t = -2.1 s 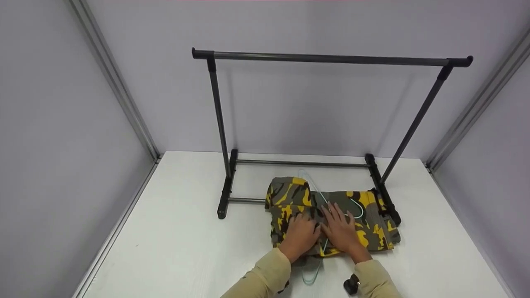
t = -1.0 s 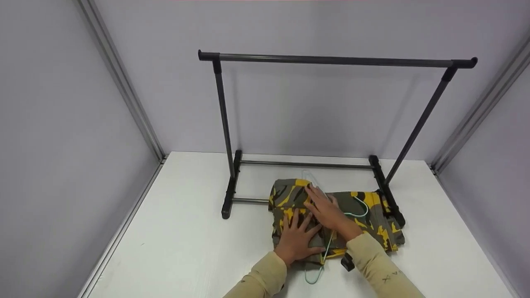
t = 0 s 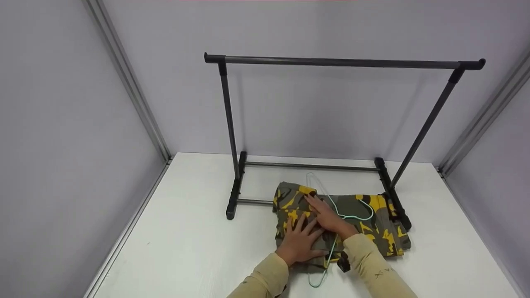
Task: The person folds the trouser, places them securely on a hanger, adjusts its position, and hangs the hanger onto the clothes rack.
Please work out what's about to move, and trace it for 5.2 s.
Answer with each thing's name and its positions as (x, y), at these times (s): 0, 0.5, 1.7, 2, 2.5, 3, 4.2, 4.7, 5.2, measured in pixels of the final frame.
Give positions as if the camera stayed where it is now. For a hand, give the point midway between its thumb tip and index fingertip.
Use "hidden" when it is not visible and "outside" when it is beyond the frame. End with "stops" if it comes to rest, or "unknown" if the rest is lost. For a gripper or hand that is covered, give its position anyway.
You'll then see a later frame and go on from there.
light blue wire hanger: (337, 220) (338, 220) (332, 216) (331, 216) (331, 216) (325, 216) (300, 215) (298, 216) (294, 217)
left hand: (326, 240) (325, 240) (312, 225) (312, 225) (313, 231) (310, 227) (300, 207) (297, 208) (293, 209)
right hand: (309, 204) (337, 223) (330, 223) (328, 223) (327, 224) (322, 222) (301, 221) (322, 215) (310, 215)

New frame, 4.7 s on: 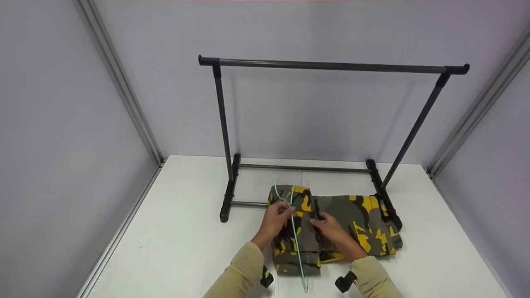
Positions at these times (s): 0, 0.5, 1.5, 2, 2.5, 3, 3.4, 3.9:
yellow and green camouflage trousers: (330, 228) (328, 228) (323, 225) (332, 220) (339, 219) (344, 221) (350, 215) (355, 210)
right hand: (316, 217) (305, 217) (306, 203) (328, 190) (348, 191) (358, 194) (367, 187) (374, 180)

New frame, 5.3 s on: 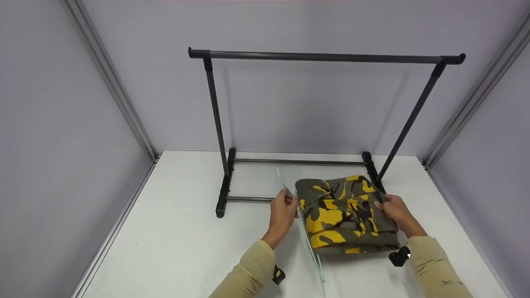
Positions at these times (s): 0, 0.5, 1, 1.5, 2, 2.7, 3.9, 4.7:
yellow and green camouflage trousers: hidden (347, 217) (347, 218) (347, 218) (347, 218) (347, 218) (337, 205) (307, 190)
light blue wire hanger: (299, 210) (307, 214) (307, 215) (303, 215) (299, 214) (296, 214) (324, 168) (320, 131)
left hand: (296, 199) (306, 205) (305, 206) (302, 206) (296, 206) (293, 205) (322, 157) (318, 117)

